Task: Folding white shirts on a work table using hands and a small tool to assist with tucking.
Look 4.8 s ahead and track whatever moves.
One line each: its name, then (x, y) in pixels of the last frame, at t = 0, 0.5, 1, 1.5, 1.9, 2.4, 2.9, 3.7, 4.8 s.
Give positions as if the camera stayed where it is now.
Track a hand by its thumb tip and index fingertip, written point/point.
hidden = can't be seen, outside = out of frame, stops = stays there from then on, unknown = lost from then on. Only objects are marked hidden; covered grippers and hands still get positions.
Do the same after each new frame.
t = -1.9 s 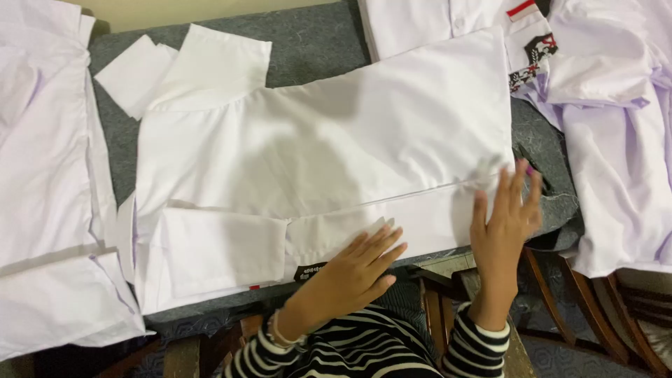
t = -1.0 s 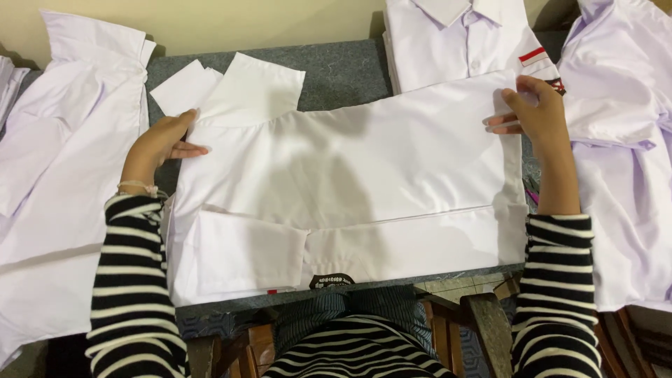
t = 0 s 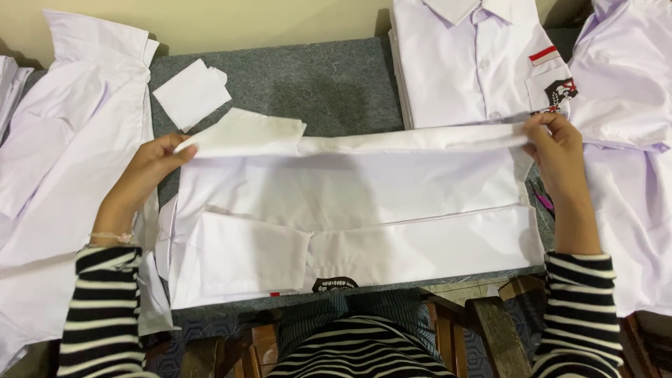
white short-sleeved shirt: (352, 205) (355, 216) (355, 219) stops
left hand: (194, 148)/(196, 152) (210, 161)/(216, 160) (181, 211)/(190, 213) (214, 182)/(222, 178) (196, 205)/(211, 207) (192, 159)/(183, 193) (189, 159)/(184, 167) (201, 172)/(196, 165) (209, 184)/(184, 176)
right hand: (524, 127)/(530, 127) (504, 172)/(508, 155) (508, 182)/(518, 161) (504, 184)/(512, 162) (518, 165)/(523, 157) (516, 157)/(531, 160) (523, 160)/(532, 167) (515, 148)/(520, 160) (505, 164)/(529, 149)

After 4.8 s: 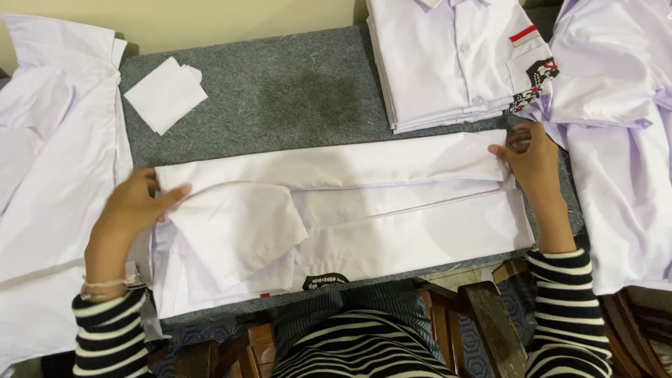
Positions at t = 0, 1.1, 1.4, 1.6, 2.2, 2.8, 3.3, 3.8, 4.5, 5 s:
left hand: (189, 186)/(163, 179) (267, 187)/(275, 161) (279, 193)/(280, 163) (279, 195)/(281, 164) (280, 195)/(281, 164) (278, 201)/(273, 165) (224, 175)/(196, 155) (233, 179)/(195, 154) stops
right hand: (491, 149)/(515, 132) (495, 150)/(480, 133) (370, 189)/(368, 157) (381, 185)/(380, 154) (453, 156)/(465, 134) (384, 181)/(377, 149) (274, 198)/(264, 168) (319, 184)/(310, 156) (437, 165)/(428, 142) (469, 154)/(457, 134)

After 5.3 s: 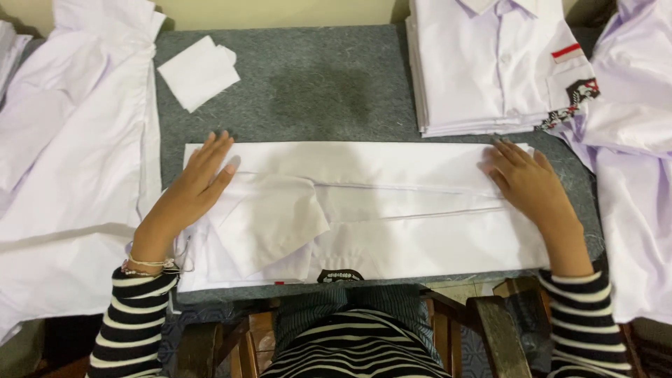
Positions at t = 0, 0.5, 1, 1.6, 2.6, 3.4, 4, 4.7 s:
left hand: (235, 169)/(233, 138) (237, 196)/(254, 179) (215, 190)/(227, 173) (221, 158)/(216, 174) (223, 161)/(213, 178) (270, 188)/(255, 154) (271, 191)/(257, 156) (259, 180)/(254, 157)
right hand: (489, 176)/(487, 154) (322, 212)/(293, 215) (310, 149)/(310, 154) (299, 153)/(297, 148) (308, 166)/(312, 151) (276, 190)/(264, 165) (277, 192)/(264, 165) (272, 185)/(258, 160)

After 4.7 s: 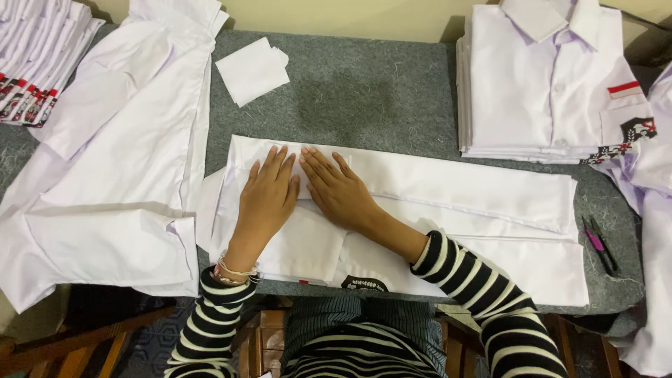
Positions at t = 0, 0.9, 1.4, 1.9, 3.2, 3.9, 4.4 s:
left hand: (297, 178)/(294, 156) (305, 181)/(291, 147) (307, 181)/(292, 147) (307, 180)/(292, 148) (286, 169)/(255, 144) (247, 133)/(247, 132) (251, 131)/(252, 135)
right hand: (308, 185)/(299, 159) (310, 189)/(306, 159) (311, 190)/(312, 156) (324, 193)/(333, 154) (328, 192)/(336, 155) stops

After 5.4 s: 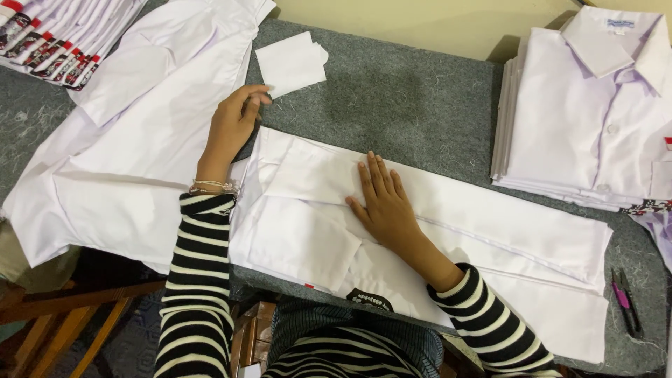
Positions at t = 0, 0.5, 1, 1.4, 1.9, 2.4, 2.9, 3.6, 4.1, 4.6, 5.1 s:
left hand: (255, 98)/(269, 90) (255, 102)/(261, 82) (258, 120)/(260, 127) (240, 131)/(248, 121) (319, 175)/(322, 152) (338, 198)/(337, 161) (338, 198)/(337, 162) (338, 199)/(337, 162) (337, 199)/(336, 162) (337, 200)/(336, 162) (342, 221)/(333, 188)
right hand: (348, 200)/(361, 163) (348, 200)/(361, 163) (348, 201)/(361, 164) (348, 200)/(361, 163) (347, 200)/(360, 165) (349, 201)/(363, 163) (349, 200)/(363, 164) (350, 202)/(364, 165) (352, 204)/(359, 166) (396, 215)/(406, 179) (279, 211)/(272, 199)

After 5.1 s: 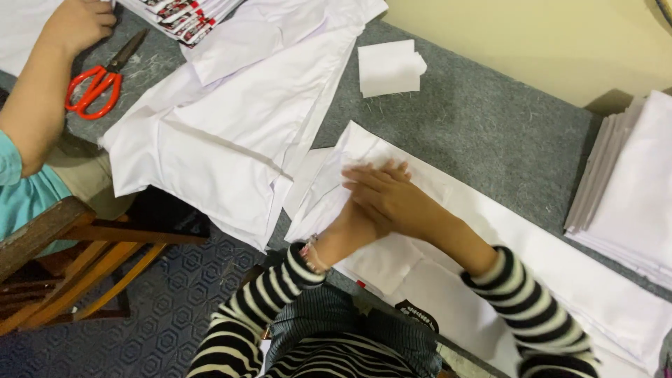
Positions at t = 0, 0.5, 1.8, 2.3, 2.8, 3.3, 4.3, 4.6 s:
left hand: (403, 229)/(401, 195) (312, 226)/(313, 191) (302, 237)/(303, 213) (299, 226)/(296, 224) (342, 204)/(347, 181) (364, 165)/(365, 135) (363, 168)/(365, 137) (364, 167)/(373, 137)
right hand: (355, 205)/(348, 192) (330, 185)/(319, 166) (330, 186)/(322, 169) (332, 185)/(321, 170) (368, 166)/(357, 149) (371, 171)/(369, 139) (481, 171)/(476, 122) (440, 181)/(431, 154)

